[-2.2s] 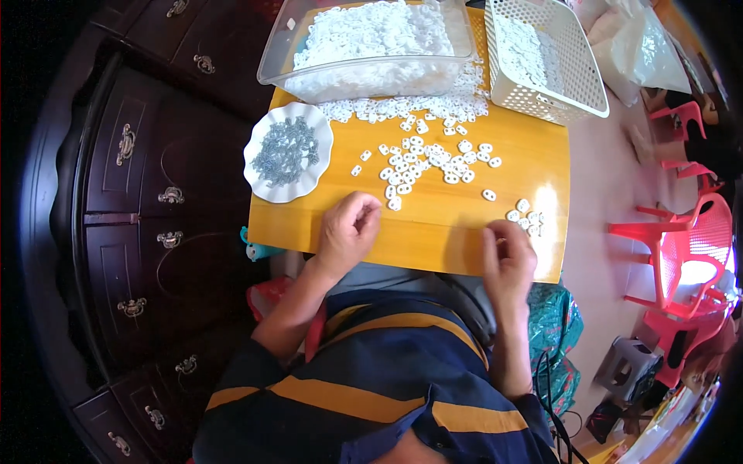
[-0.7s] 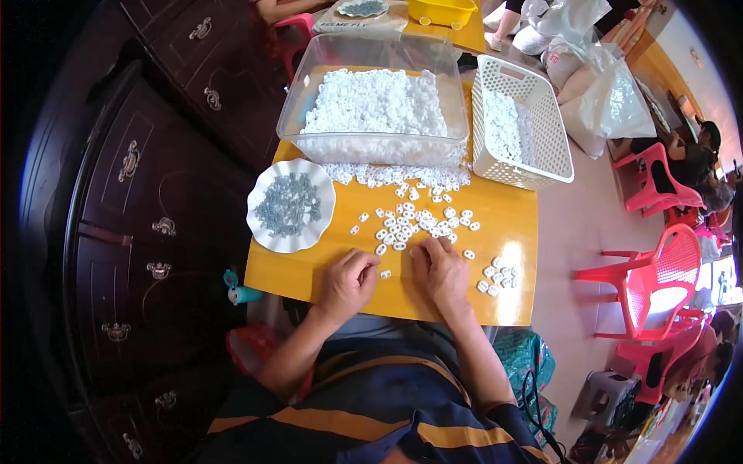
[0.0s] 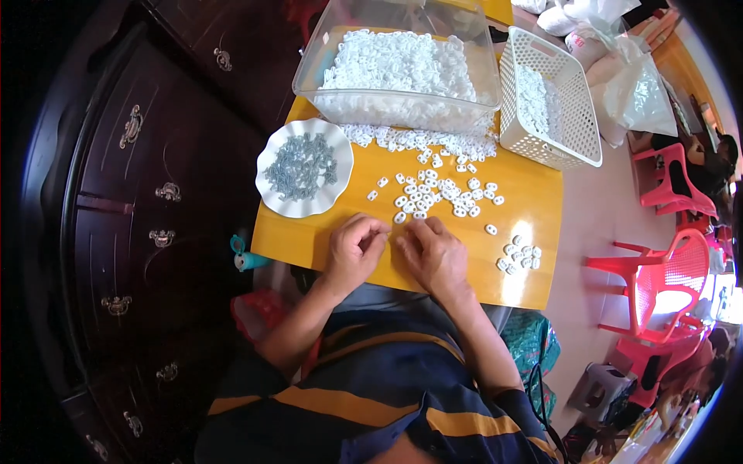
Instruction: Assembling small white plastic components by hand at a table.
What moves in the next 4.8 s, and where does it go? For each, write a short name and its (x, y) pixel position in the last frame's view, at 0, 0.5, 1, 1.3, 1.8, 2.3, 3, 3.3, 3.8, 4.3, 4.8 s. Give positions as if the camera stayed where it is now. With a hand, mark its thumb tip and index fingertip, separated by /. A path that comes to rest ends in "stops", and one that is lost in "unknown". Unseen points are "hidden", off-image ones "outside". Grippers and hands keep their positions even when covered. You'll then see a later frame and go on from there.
white oval two-hole plastic shell: (420, 215) (420, 215) (420, 215) (420, 215) (420, 215) (420, 215) (420, 215) (420, 215) (420, 215) (420, 215) (431, 229)
left hand: (381, 235)/(383, 231) (388, 234)/(390, 230) (390, 235)/(393, 231) (392, 235)/(395, 232) (422, 252)/(426, 248) (434, 258)/(443, 248) (438, 261)/(448, 250) (440, 261)/(450, 250) (441, 260)/(450, 251) (424, 235)/(434, 220) (431, 232)/(432, 223)
right hand: (407, 239)/(413, 231) (403, 240)/(412, 242) (404, 243)/(412, 242) (411, 242)/(418, 238) (447, 259)/(445, 256) (455, 264)/(454, 259) (451, 265)/(451, 261) (451, 265)/(451, 261) (450, 265)/(450, 261) (460, 263)/(461, 259) (461, 263)/(462, 259)

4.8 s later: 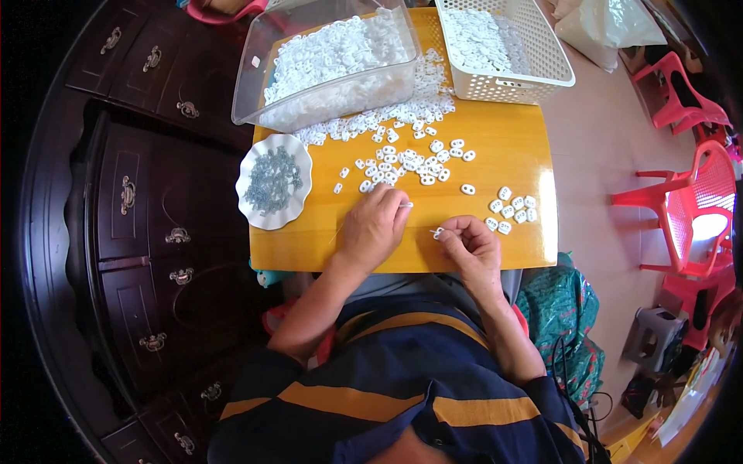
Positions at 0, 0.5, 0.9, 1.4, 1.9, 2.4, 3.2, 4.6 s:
white oval two-hole plastic shell: (406, 205) (412, 220) (420, 228) (423, 234) (428, 235) (442, 229) (439, 227) (435, 234)
left hand: (407, 208)/(405, 199) (405, 220)/(416, 211) (412, 225)/(418, 216) (417, 230)/(422, 223) (424, 232)/(430, 227) (436, 235)/(442, 218) (433, 234)/(440, 221) (432, 239)/(440, 227)

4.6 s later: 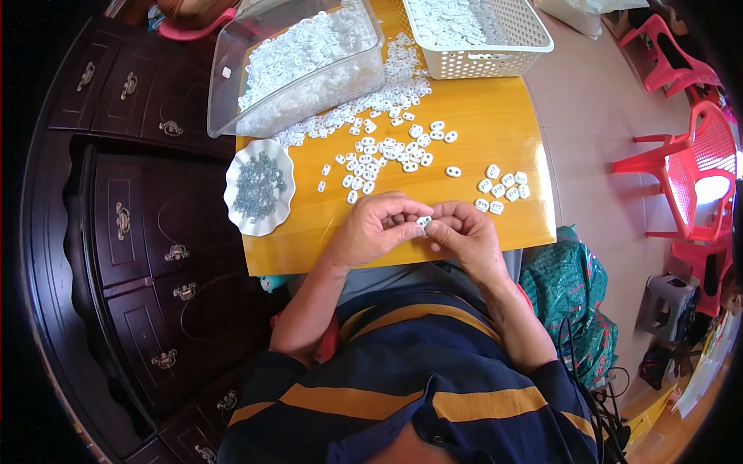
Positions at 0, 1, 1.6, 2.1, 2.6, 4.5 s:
white oval two-hole plastic shell: (424, 222) (421, 222) (421, 225) (430, 217) (426, 223) (510, 205)
left hand: (421, 228)/(428, 215) (421, 229)/(428, 214) (421, 232)/(427, 217) (431, 229)/(436, 199) (432, 235)/(434, 207) (407, 215)/(405, 206)
right hand: (430, 223)/(427, 218) (429, 225)/(427, 214) (428, 225)/(424, 221) (438, 215)/(431, 219) (439, 218)/(429, 225) (525, 197)/(528, 200)

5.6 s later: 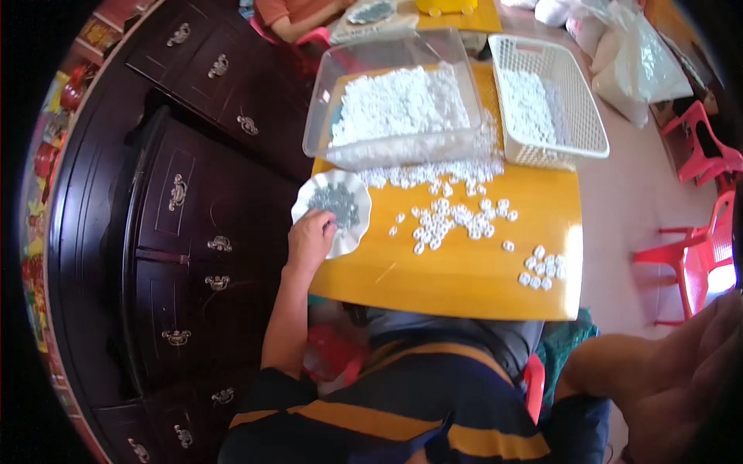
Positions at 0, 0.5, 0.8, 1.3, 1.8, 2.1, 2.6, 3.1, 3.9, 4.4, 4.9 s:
bunch of white plastic pieces: (455, 219) (455, 219) (451, 219) (448, 230) (464, 238) (476, 242) (457, 240) stops
left hand: (332, 226)/(331, 219) (327, 220)/(325, 215) (331, 226)/(330, 220) (337, 231)/(335, 225) (428, 222)/(425, 219) (460, 229)/(458, 224) (451, 219)/(452, 215) (454, 225)/(455, 219) (328, 219)/(330, 212) (333, 221)/(332, 217) (424, 271)/(418, 274)
right hand: (675, 353)/(686, 337) (481, 242)/(488, 204) (447, 255)/(458, 220) (438, 268)/(447, 229) (450, 286)/(463, 249) (446, 288)/(453, 254) (452, 287)/(453, 256) (462, 285)/(462, 259) (468, 282)/(464, 268) (462, 286)/(454, 274) (465, 277)/(463, 267)

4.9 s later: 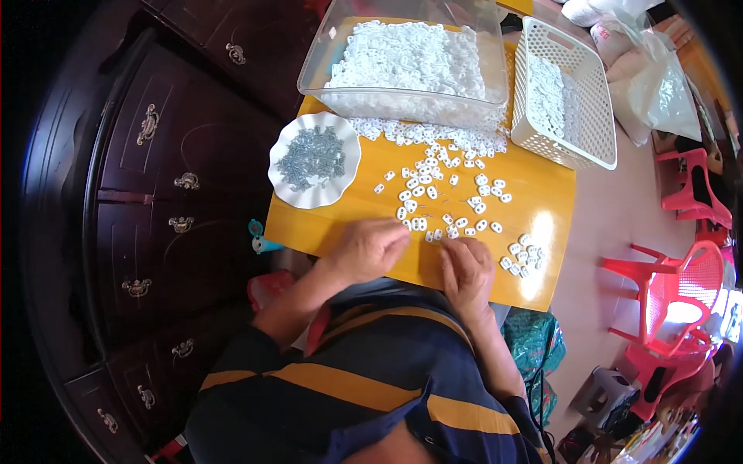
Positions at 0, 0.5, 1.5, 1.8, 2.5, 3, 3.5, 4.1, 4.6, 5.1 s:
small white plastic insert: (430, 237) (430, 237) hidden hidden (436, 251) (437, 250) (435, 250) (435, 250) (441, 248) (441, 247)
left hand: (408, 240)/(400, 241) (420, 271)/(414, 269) (401, 248)/(400, 247) (408, 251)/(407, 250) (426, 255)/(425, 253) (427, 251)/(428, 249) (426, 249)/(426, 248) (426, 251)/(427, 247) (422, 229)/(422, 216) (425, 235)/(428, 223)
right hand: (449, 253)/(449, 243) (431, 260)/(431, 267) (427, 239)/(433, 235) (426, 251)/(435, 248) (437, 255)/(440, 252) (438, 254)/(438, 248) (437, 254)/(437, 248) (435, 253)/(436, 250) (442, 251)/(444, 246) (442, 250)/(444, 245)

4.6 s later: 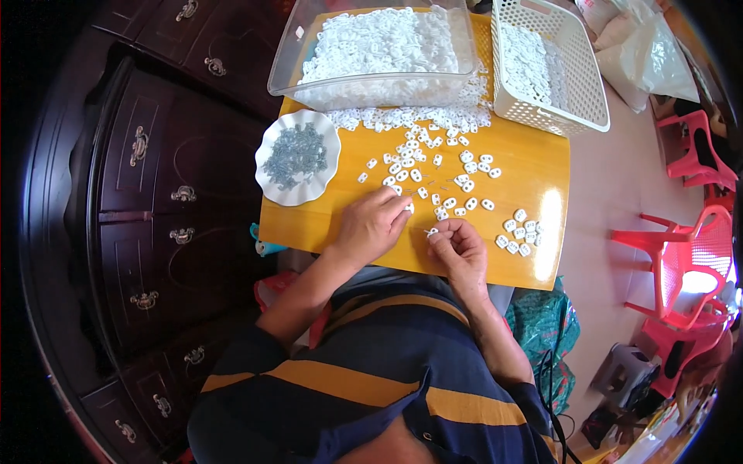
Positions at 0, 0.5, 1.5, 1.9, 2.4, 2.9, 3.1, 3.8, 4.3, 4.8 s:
small white plastic insert: (432, 232) (431, 231) (472, 227) (472, 228) (466, 227) (452, 231) (460, 227) (476, 210) (458, 228) (452, 231)
white oval two-hole plastic shell: (409, 208) (419, 215) (439, 231) (438, 237) (435, 233) (430, 230) (433, 234) (461, 265) (437, 221) (440, 226)
left hand: (411, 214)/(410, 201) (416, 220)/(417, 208) (437, 240)/(441, 226) (439, 239)/(440, 231) (435, 240)/(441, 228) (429, 232)/(433, 227) (429, 233)/(433, 226) (458, 267)/(466, 259) (435, 230)/(442, 214) (437, 234)/(443, 216)
right hand: (434, 235)/(436, 229) (434, 234)/(436, 229) (475, 230)/(477, 225) (474, 231)/(476, 226) (469, 231)/(471, 225) (454, 236)/(456, 231) (463, 230)/(463, 225) (480, 215)/(479, 209) (462, 232)/(464, 226) (454, 234)/(456, 228)

